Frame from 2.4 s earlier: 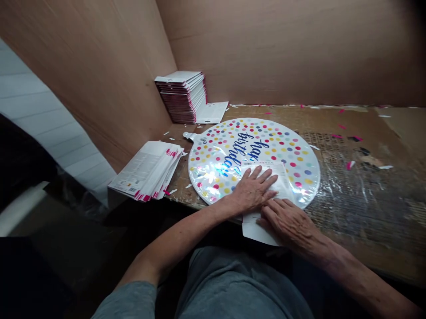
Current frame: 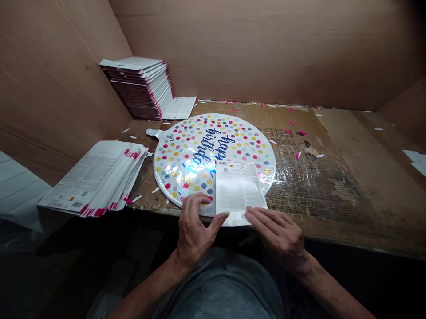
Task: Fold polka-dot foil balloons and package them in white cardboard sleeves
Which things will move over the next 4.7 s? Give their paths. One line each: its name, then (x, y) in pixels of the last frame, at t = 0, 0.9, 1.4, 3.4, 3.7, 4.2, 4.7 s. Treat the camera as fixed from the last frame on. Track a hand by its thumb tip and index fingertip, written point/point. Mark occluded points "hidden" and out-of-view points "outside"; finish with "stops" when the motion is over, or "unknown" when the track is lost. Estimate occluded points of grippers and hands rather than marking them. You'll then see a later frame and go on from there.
white cardboard sleeve: (239, 191) (194, 143) (179, 116) (178, 106) stops
polka-dot foil balloon: (214, 157) (214, 157) (214, 157) (228, 163) (227, 160) (229, 166) (243, 164)
left hand: (225, 212)/(211, 201) (185, 153)/(188, 162) (170, 113)/(169, 117) (185, 185)/(189, 179) (163, 150)/(170, 150) (177, 157)/(172, 152) (254, 198)/(246, 194)
right hand: (254, 223)/(242, 214) (185, 162)/(190, 167) (175, 174)/(170, 177) (165, 147)/(169, 145) (175, 145)/(176, 147) (204, 139)/(208, 144) (233, 150)/(231, 146)

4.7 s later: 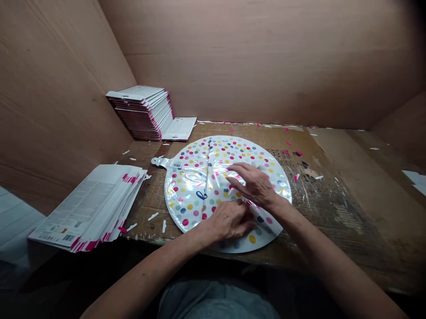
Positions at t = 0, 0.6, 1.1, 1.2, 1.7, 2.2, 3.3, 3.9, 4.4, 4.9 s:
polka-dot foil balloon: (243, 191) (242, 194) (243, 189) (238, 187) (238, 191) (248, 152) (245, 156) (266, 172) (202, 189) (208, 174)
left hand: (255, 227)/(247, 221) (237, 225)/(226, 237) (229, 188)/(217, 183) (236, 195)/(228, 172) (263, 189)/(259, 168) (221, 164)/(218, 172) (233, 164)/(226, 153) (231, 185)/(233, 166) (188, 204)/(200, 195) (194, 177)/(191, 180)
right hand: (232, 176)/(231, 171) (255, 183)/(254, 171) (267, 226)/(255, 207) (265, 229)/(248, 211) (257, 237)/(239, 221) (250, 135)/(252, 139) (263, 173)/(262, 161) (250, 198)/(247, 186) (234, 206)/(221, 198) (222, 176)/(229, 182)

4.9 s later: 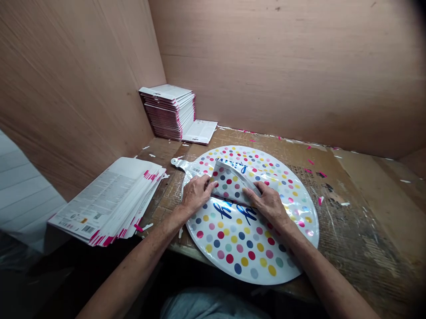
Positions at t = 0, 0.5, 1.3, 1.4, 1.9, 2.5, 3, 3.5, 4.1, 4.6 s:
polka-dot foil balloon: (231, 182) (231, 179) (223, 194) (221, 193) (218, 196) (221, 174) (216, 180) (223, 219) (234, 224) (253, 245)
white cardboard sleeve: (101, 196) (101, 196) (101, 196) (101, 196) (101, 196) (101, 196) (101, 196) (101, 196) (109, 192) (221, 198)
left hand: (215, 183)/(211, 185) (215, 175)/(207, 164) (209, 193)/(226, 192) (205, 193)/(222, 191) (205, 192)/(218, 190) (209, 173)/(204, 165) (212, 176)/(203, 170) (215, 186)/(211, 182) (135, 186)/(134, 189) (213, 212)/(212, 207)
right hand: (246, 186)/(250, 193) (243, 174)/(248, 183) (244, 213)/(231, 207) (240, 209)/(228, 203) (237, 204)/(225, 200) (233, 168)/(235, 178) (220, 174)/(224, 170) (220, 199)/(227, 203) (234, 203)/(243, 210) (246, 223)/(253, 229)

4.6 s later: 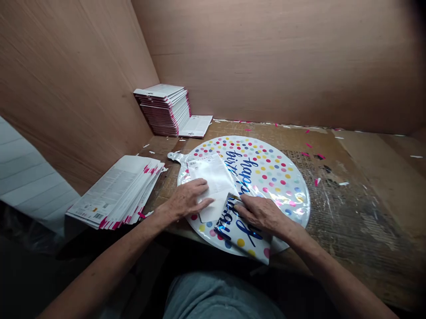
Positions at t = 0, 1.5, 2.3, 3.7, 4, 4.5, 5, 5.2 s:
polka-dot foil balloon: (245, 226) (232, 192) hidden hidden hidden hidden hidden hidden
white cardboard sleeve: (213, 184) (220, 165) (220, 175) (252, 212) (250, 210) (244, 205) (259, 221) (249, 204)
left hand: (207, 199)/(207, 195) (218, 184)/(210, 178) (205, 176)/(230, 181) (258, 220)/(265, 210) (254, 248)/(248, 233) (239, 231)/(236, 228) (248, 248)/(241, 237) (243, 227)/(231, 212)
right hand: (238, 206)/(245, 212) (234, 201)/(243, 181) (221, 215)/(211, 200) (269, 265)/(280, 263) (264, 263)/(260, 244) (256, 235)/(260, 228) (277, 268)/(264, 249) (269, 241)/(257, 225)

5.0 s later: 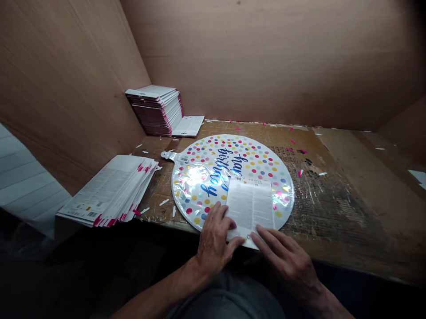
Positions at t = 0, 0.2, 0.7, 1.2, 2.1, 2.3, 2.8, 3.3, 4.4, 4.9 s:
white cardboard sleeve: (250, 210) (240, 195) (210, 160) (185, 125) (188, 123) stops
polka-dot foil balloon: (232, 177) (232, 177) (232, 177) (232, 177) (233, 181) (234, 181) (240, 186) (246, 182) (253, 178) (255, 186)
left hand: (239, 235)/(233, 225) (234, 213)/(223, 202) (201, 169)/(202, 172) (178, 123)/(177, 125) (192, 194)/(190, 181) (173, 172)/(179, 169) (195, 176)/(187, 164) (255, 261)/(258, 237) (236, 173)/(236, 168) (268, 182)/(264, 170)
right hand: (265, 249)/(253, 232) (257, 225)/(246, 210) (205, 176)/(209, 180) (191, 220)/(187, 221) unknown

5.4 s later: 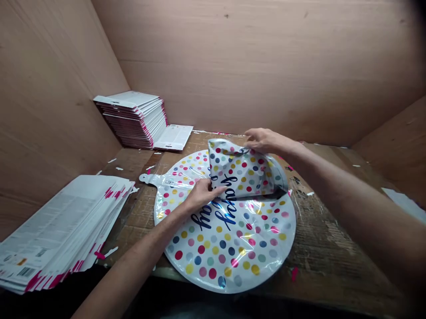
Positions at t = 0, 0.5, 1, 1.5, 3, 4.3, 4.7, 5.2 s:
polka-dot foil balloon: (243, 171) (244, 175) (240, 174) (255, 183) (199, 192) (186, 185) (178, 187) (201, 224)
left hand: (225, 184)/(219, 190) (222, 183)/(216, 184) (222, 180)/(213, 175) (220, 173)/(208, 163) (188, 198)/(188, 183) (177, 193)/(168, 181) (177, 197)/(165, 186) (166, 202)/(162, 192)

